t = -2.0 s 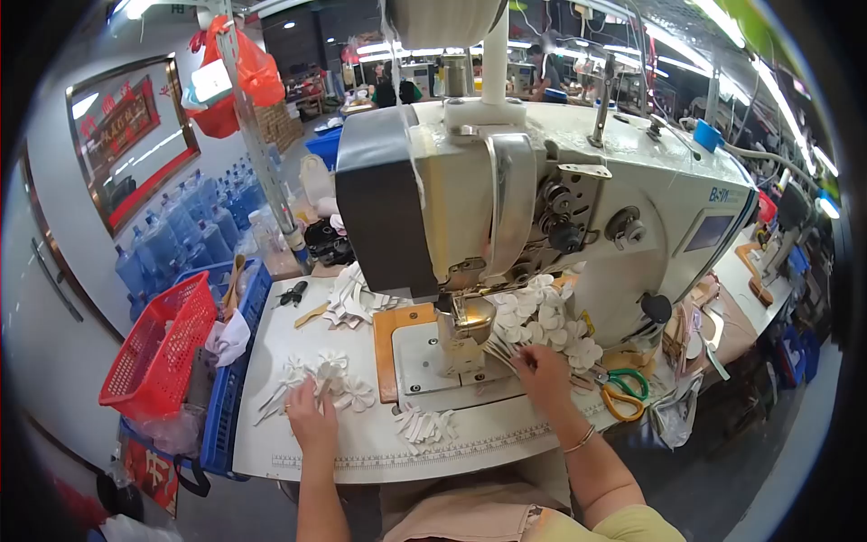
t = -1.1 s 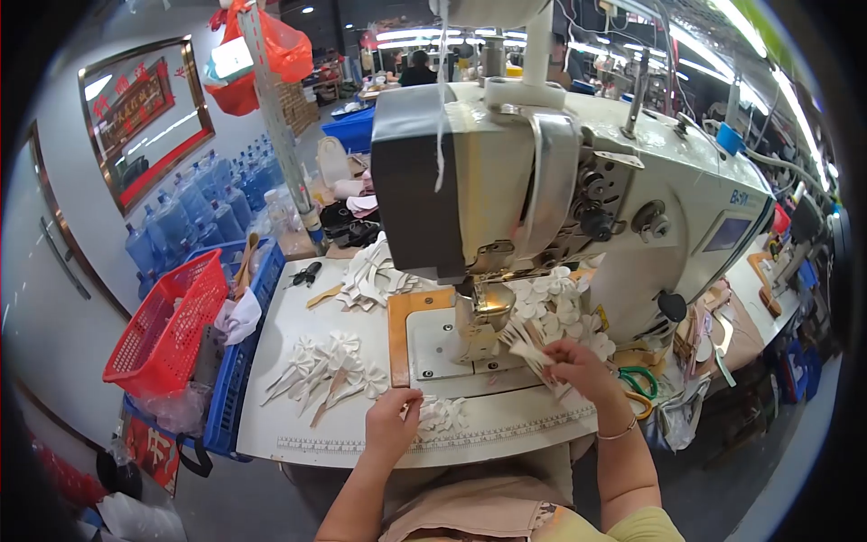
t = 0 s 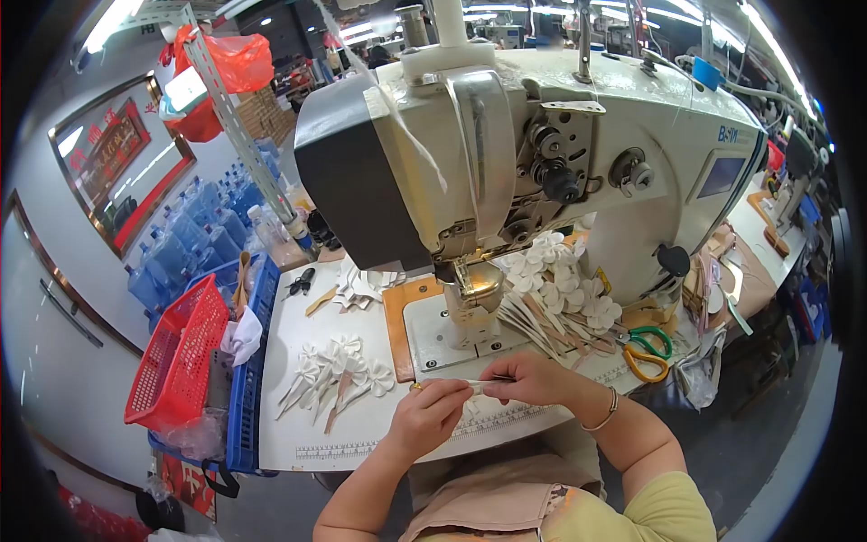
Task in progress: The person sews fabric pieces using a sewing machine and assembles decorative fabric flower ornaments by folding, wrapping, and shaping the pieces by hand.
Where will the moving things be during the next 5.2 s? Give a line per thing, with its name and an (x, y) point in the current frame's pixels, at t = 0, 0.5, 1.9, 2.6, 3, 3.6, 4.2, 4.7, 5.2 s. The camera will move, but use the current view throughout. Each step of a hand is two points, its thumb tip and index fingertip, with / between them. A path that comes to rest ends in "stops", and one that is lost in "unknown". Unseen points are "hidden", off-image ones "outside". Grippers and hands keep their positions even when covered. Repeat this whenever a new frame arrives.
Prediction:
narrow white fabric strap: (482, 386) (479, 388) (475, 286) (501, 276) (463, 346) (466, 368) (460, 444) (454, 434) (495, 422)
white fabric flower: hidden hidden hidden hidden hidden hidden hidden (558, 270) (486, 403)
small white fabric loop: (471, 386) (469, 388) (459, 289) (459, 282) (439, 376) (447, 405) (425, 407) (444, 394) (478, 378)
black thread snips: (501, 378) (496, 379) hidden hidden (497, 363) (458, 400) hidden hidden (518, 386)
left hand: (461, 400)/(470, 390) (463, 405)/(471, 396) (443, 281)/(447, 280) (446, 284)/(445, 273) (439, 390)/(438, 392) (446, 423)/(452, 425) (445, 430)/(433, 397) (450, 412)/(447, 389) (483, 409)/(476, 379)
right hand: (486, 392)/(483, 391) (479, 396)/(480, 394) (508, 283)/(491, 278) (559, 271)/(551, 247) (495, 376)/(498, 357) (464, 410)/(467, 400) (554, 287)/(561, 271) (559, 290)/(563, 272) (494, 395)/(497, 384)

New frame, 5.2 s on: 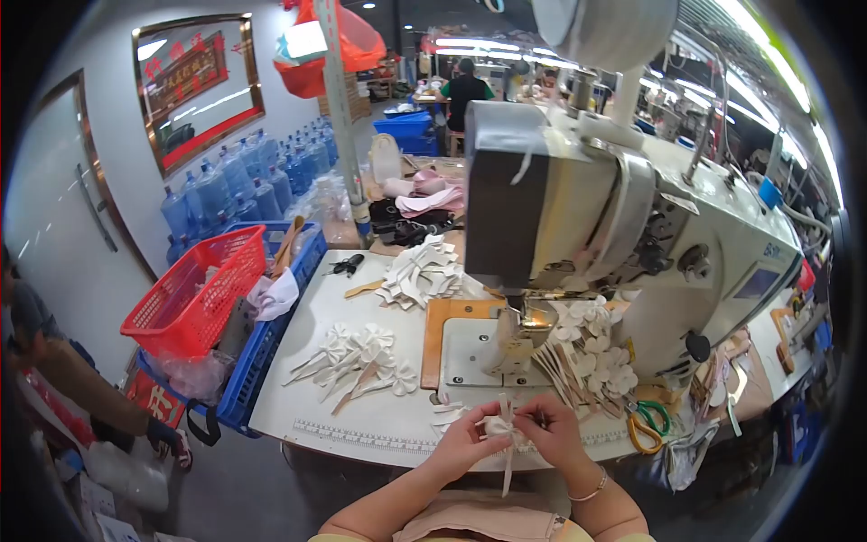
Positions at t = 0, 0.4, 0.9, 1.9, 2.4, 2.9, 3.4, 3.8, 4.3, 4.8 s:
narrow white fabric strap: (508, 447) (499, 440) (494, 418) (483, 414) (480, 412) (481, 408) hidden hidden hidden hidden
white fabric flower: (505, 428) (500, 423) (491, 409) (485, 401) (481, 401) (483, 399) (501, 397) (515, 395) (537, 373) (530, 330)
black thread snips: (539, 420) (533, 415) (519, 411) (513, 392) hidden hidden hidden (546, 409) (554, 386) (558, 366)
left hand: (502, 433)/(502, 405) (499, 435)/(497, 402) (492, 423)/(481, 396) (484, 413)/(486, 421) (479, 412)/(480, 409) (480, 413)/(480, 411) (491, 427)/(491, 427) (519, 393)/(520, 387) (528, 372)/(524, 370) (528, 327)/(517, 327)
right hand: (515, 422)/(521, 413) (511, 417)/(512, 418) (507, 409)/(510, 412) (495, 395)/(496, 386) (487, 420)/(484, 417) (484, 419)/(483, 396) (499, 437)/(487, 419) (528, 418)/(525, 387) (536, 387)/(539, 363) (546, 345)/(543, 331)

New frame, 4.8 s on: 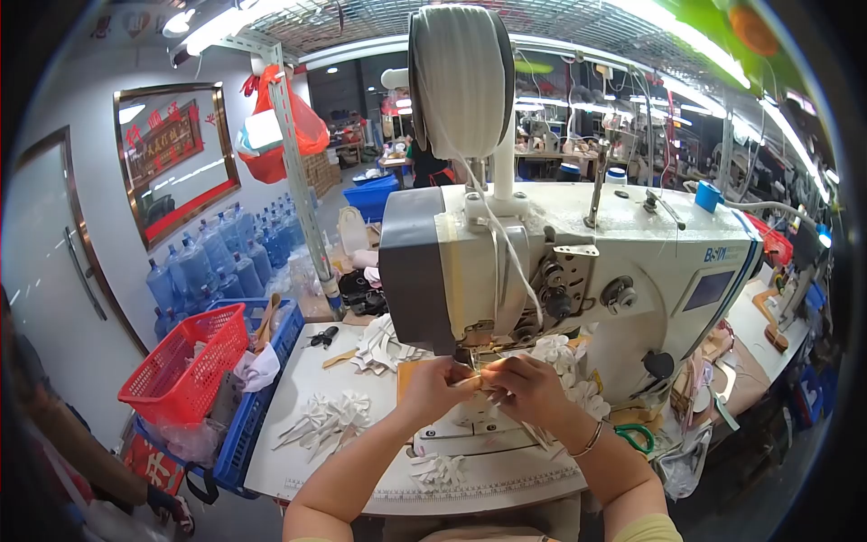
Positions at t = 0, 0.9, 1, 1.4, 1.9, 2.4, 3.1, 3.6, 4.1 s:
narrow white fabric strap: hidden hidden hidden hidden hidden hidden hidden (401, 416) (399, 439)
white fabric flower: (480, 381) (472, 373) (473, 372) (473, 371) (473, 371) (474, 371) (465, 365) (399, 405) (399, 422)
black thread snips: (511, 409) (513, 374) (512, 374) (512, 374) (511, 376) (514, 375) (463, 410) (428, 432) (411, 430)
left hand: (478, 378)/(470, 380) (463, 372)/(461, 357) (464, 369)/(463, 358) (463, 370)/(467, 364) (462, 369)/(465, 360) (461, 372)/(465, 360) (452, 365)/(450, 354) (393, 424)/(395, 417) (389, 440)/(395, 434)
right hand: (497, 392)/(489, 380) (490, 377)/(489, 367) (490, 376)/(488, 365) (487, 377)/(489, 363) (487, 377)/(491, 367) (488, 371)/(489, 363) (506, 370)/(516, 362) (435, 442)/(431, 411) (414, 439)/(420, 428)

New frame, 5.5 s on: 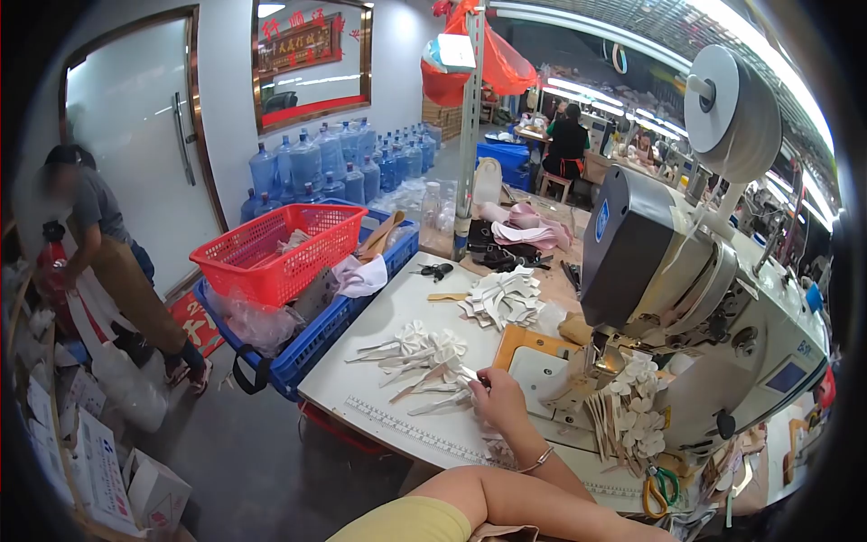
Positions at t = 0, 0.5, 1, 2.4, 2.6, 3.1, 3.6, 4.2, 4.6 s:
red plastic basket: (280, 253) (280, 253) (291, 236) (311, 236) stops
narrow white fabric strap: hidden hidden hidden hidden (611, 428) (615, 412) (573, 441) (545, 430) (538, 429)
small white fabric loop: hidden hidden hidden hidden hidden (503, 420) (496, 414) (537, 425) (531, 425)
black thread snips: (481, 381) (502, 394) (584, 478) (626, 470) (630, 427) (634, 403) (591, 444) (557, 427) (553, 428)
left hand: outside (573, 473)/(591, 458) (319, 275)/(274, 250) (491, 434)/(478, 274) (500, 414)/(495, 295) (496, 425)/(501, 418) (500, 412)/(500, 408) (534, 431)/(527, 431) (525, 432)/(520, 428)
right hand: (473, 384)/(481, 377) (494, 402)/(500, 393) (573, 475)/(581, 466) (620, 457)/(621, 454) (623, 426)/(625, 420) (626, 405)/(632, 397) (574, 449)/(574, 437) (543, 443)/(547, 431) (539, 445)/(542, 434)

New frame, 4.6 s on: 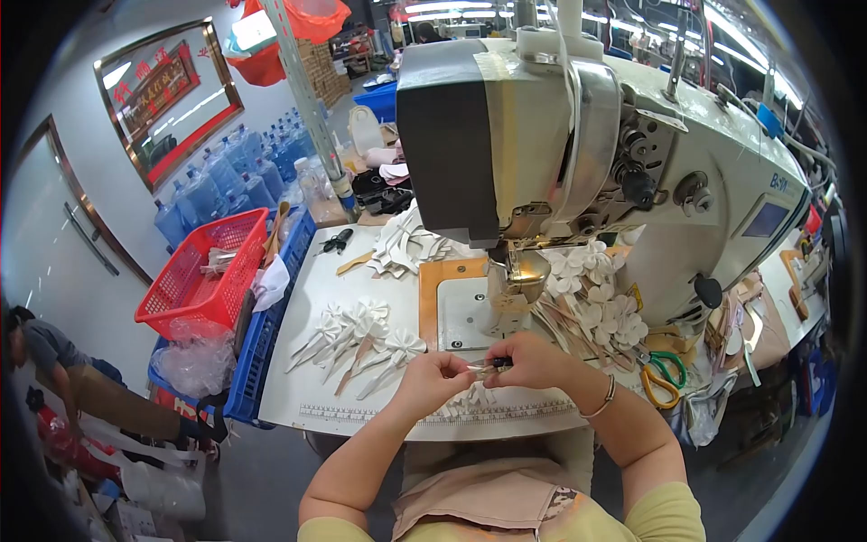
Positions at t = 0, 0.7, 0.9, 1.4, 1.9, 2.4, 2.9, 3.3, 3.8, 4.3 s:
narrow white fabric strap: (485, 367) (484, 375) (500, 364) (517, 273) (519, 271) (516, 267) (518, 268) (495, 312) (469, 334) (477, 406)
small white fabric loop: (474, 367) (472, 377) (488, 367) (504, 274) hidden hidden hidden (467, 359) (454, 376) hidden
black thread snips: (499, 362) (502, 366) (520, 356) hidden hidden hidden hidden (533, 355) (471, 370) (514, 410)
left hand: (470, 378)/(465, 374) (478, 380)/(471, 372) (491, 369)/(485, 363) (497, 271)/(499, 270) (492, 272)/(492, 262) (493, 268)/(493, 257) (494, 267)/(495, 263) (467, 371)/(466, 367) (455, 394)/(458, 388) (475, 410)/(468, 399)
right hand: (489, 387)/(491, 372) (488, 383)/(495, 377) (504, 373)/(509, 363) (553, 291)/(535, 275) (550, 288)/(533, 272) (552, 283)/(533, 269) (551, 287)/(535, 271) (526, 373)/(530, 335) (479, 382)/(484, 364) (492, 412)/(498, 397)

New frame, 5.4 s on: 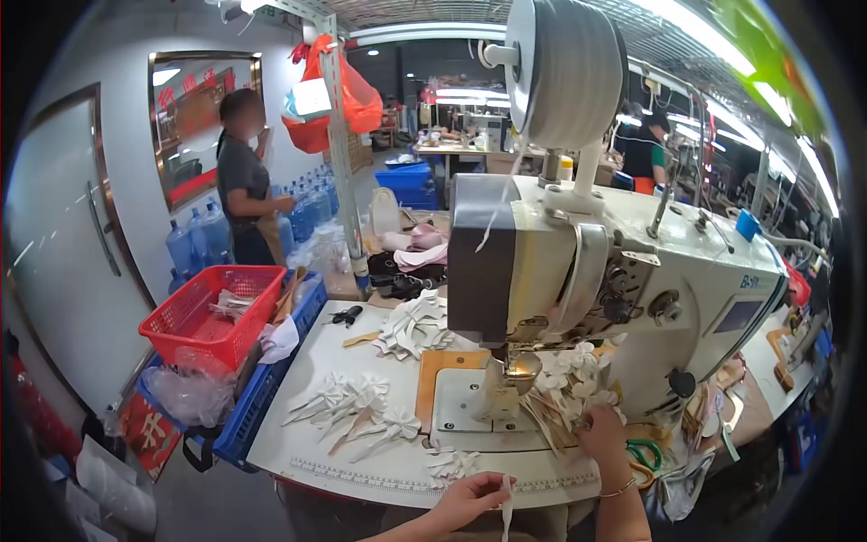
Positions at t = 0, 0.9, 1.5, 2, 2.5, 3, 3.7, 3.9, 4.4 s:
narrow white fabric strap: (507, 509) (506, 478) (501, 492) (500, 487) (489, 462) (486, 482) (493, 463) (484, 457) hidden
white fabric flower: (596, 408) (507, 464) (505, 462) (498, 461) (495, 451) (501, 452) (502, 450) (489, 447) (498, 456)
small white fabric loop: (508, 480) (507, 442) hidden hidden hidden hidden hidden hidden hidden
black thread snips: (585, 421) (534, 456) (525, 486) (528, 455) (524, 450) (523, 435) (517, 443) (515, 441) (518, 472)
left hand: (505, 493)/(511, 480) (502, 460)/(506, 440) (496, 466)/(498, 447) (494, 477)/(500, 454) (491, 462)/(487, 441) (494, 462)/(492, 457) (497, 462)/(497, 463) (487, 459)/(487, 458) (503, 459)/(501, 461)
right hand: (579, 430)/(589, 423) (513, 472)/(514, 457) (520, 477)/(513, 465) (506, 458)/(508, 459) (508, 449)/(507, 450) (499, 437)/(499, 439) (496, 447)/(499, 439) (494, 451)/(496, 439) (507, 471)/(503, 455)

